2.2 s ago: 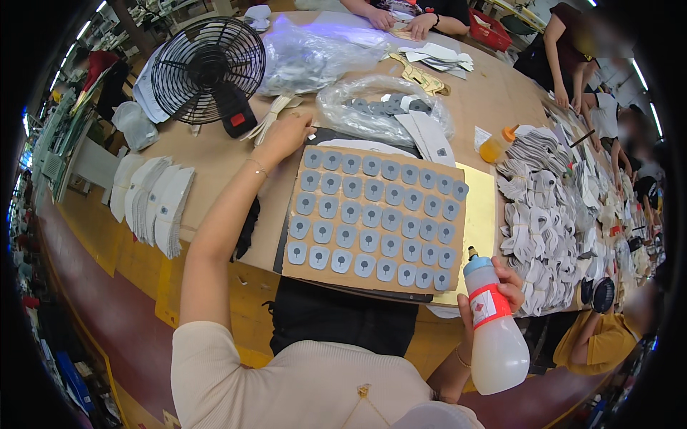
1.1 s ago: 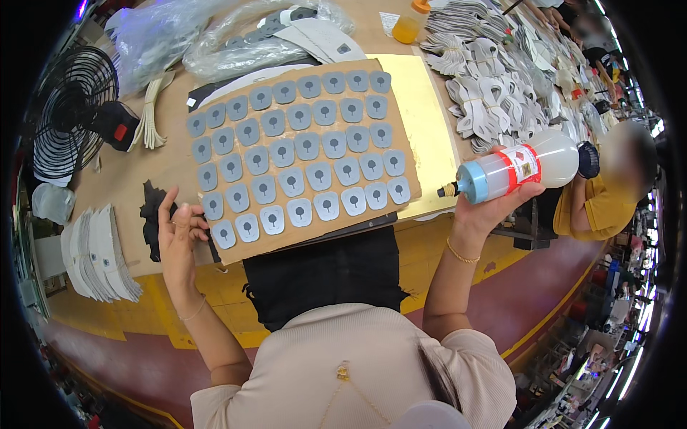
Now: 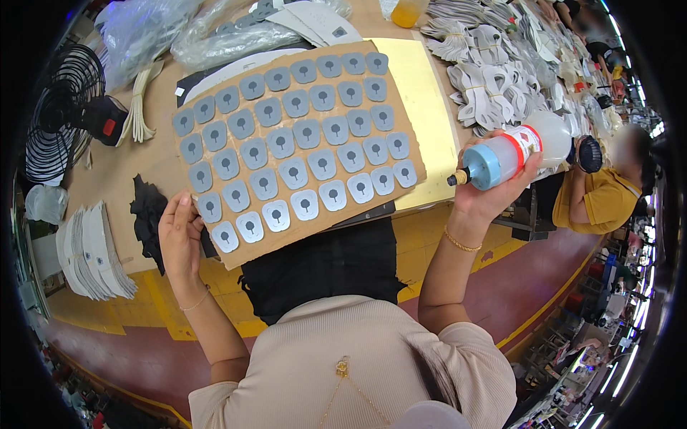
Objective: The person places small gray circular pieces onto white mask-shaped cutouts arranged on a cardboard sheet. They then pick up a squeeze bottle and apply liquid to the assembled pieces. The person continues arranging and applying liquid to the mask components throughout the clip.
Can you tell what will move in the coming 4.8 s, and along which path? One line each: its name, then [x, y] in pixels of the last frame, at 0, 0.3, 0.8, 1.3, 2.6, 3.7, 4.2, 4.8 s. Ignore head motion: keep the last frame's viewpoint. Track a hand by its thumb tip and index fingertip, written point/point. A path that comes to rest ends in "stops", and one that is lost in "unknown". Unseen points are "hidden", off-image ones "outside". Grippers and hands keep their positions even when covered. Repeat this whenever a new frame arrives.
translucent squeeze bottle with red label and blue cap: [515, 150] [524, 173] [498, 149] [506, 149] [514, 110] [475, 139] [501, 127] [473, 78]
cardboard sheet with rows of gray pieces: [297, 150] [297, 150] [296, 152] [296, 151] [308, 126] [308, 126] [308, 126] [295, 144]
left hand: [182, 196]/[194, 188] [184, 195]/[193, 190] [185, 196]/[192, 190] [185, 197]/[192, 191] [182, 202]/[175, 192] [380, 180]/[384, 160] [359, 169]/[381, 138] [258, 254]/[191, 211]
right hand: [541, 159]/[508, 133] [512, 172]/[515, 147] [449, 153]/[476, 132] [486, 163]/[488, 138] [512, 109]/[501, 93] [484, 144]/[458, 128] [501, 146]/[476, 113] [415, 91]/[439, 76]

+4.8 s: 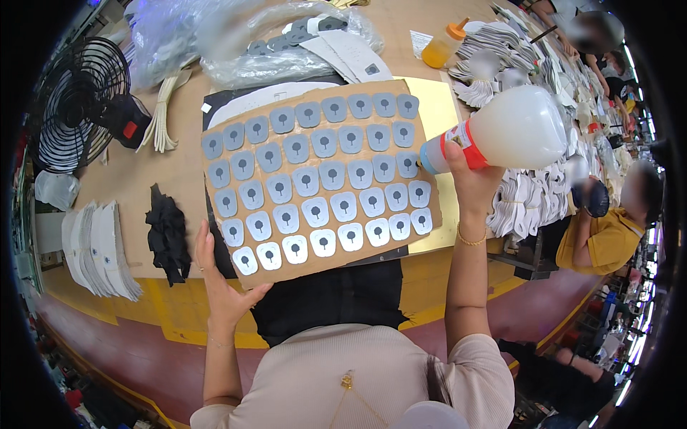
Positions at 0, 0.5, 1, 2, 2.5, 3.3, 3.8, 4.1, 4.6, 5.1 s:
translucent squeeze bottle with red label and blue cap: [497, 134] [512, 130] [492, 98] [488, 76] [490, 65] [492, 70] [500, 72] [498, 73] [462, 61] [482, 61]
left hand: [271, 280]/[210, 231] [244, 266]/[194, 223] [201, 249]/[179, 219] [192, 245]/[180, 219] [193, 242]/[180, 216] [193, 238]/[181, 213] [193, 238]/[180, 213] [198, 240]/[181, 215] stops
right hand: [441, 142]/[465, 128] [478, 127]/[487, 114] [447, 101]/[463, 93] [449, 75]/[466, 71] [451, 62]/[466, 60] [459, 64]/[470, 60] [483, 64]/[481, 58] [474, 67]/[477, 61] [425, 64]/[442, 54] [458, 59]/[468, 46]

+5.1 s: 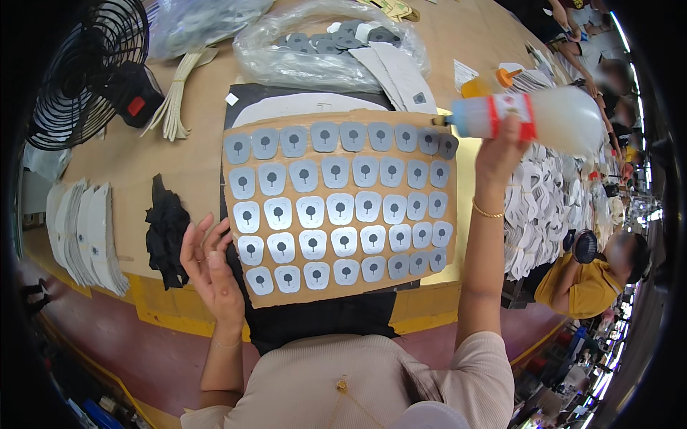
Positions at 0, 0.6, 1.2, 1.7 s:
translucent squeeze bottle with red label and blue cap: [526, 118] [501, 110] [507, 98] [476, 95]
right hand: [506, 112]/[515, 98] [459, 106]/[473, 94] [476, 95]/[485, 72] [424, 101]/[442, 83]

